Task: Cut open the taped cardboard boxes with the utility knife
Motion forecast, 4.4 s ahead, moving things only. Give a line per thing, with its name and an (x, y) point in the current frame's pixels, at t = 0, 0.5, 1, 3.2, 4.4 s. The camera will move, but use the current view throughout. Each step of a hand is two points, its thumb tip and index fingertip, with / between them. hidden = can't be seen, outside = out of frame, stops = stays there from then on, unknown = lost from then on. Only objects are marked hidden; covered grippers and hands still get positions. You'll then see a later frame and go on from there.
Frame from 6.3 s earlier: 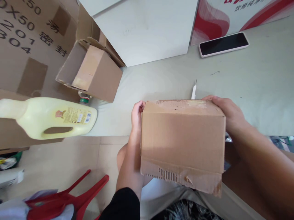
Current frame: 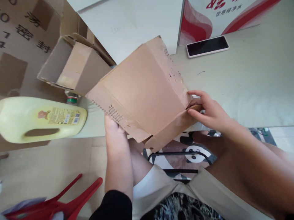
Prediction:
brown cardboard box with torn flaps: (145, 95) (151, 110) (163, 112) (170, 116) (157, 89)
right hand: (188, 111)/(186, 95) (196, 100)/(192, 99) (193, 102)/(198, 104) (209, 97)/(199, 95) (194, 105)/(192, 108)

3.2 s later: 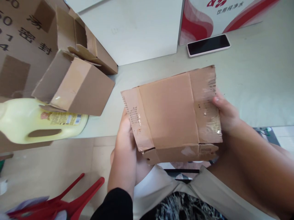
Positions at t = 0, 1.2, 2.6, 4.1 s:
brown cardboard box with torn flaps: (171, 116) (157, 89) hidden hidden
right hand: (210, 97)/(200, 95) (195, 105)/(193, 108) unknown

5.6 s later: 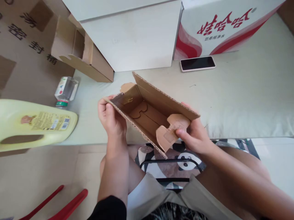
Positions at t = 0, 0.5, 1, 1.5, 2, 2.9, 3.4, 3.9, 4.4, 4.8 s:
small taped brown cardboard box: (149, 115) (147, 121) (147, 121) (155, 120) (150, 126) (150, 128) (143, 125) stops
left hand: (107, 103)/(112, 102) (121, 108)/(118, 96) (114, 107)/(106, 93) (117, 113)/(121, 103) (124, 110)/(120, 102) (125, 109)/(127, 106) (110, 105)/(112, 103) (106, 104)/(110, 103) (106, 105)/(110, 103) (106, 106)/(113, 104)
right hand: (176, 131)/(179, 105) (185, 131)/(173, 120) (178, 129)/(177, 115) (193, 114)/(181, 113) (189, 121)/(175, 122) (183, 123)/(175, 121) (178, 117)/(172, 119) (178, 113)/(170, 118) (178, 113)/(169, 116) (185, 117)/(171, 118)

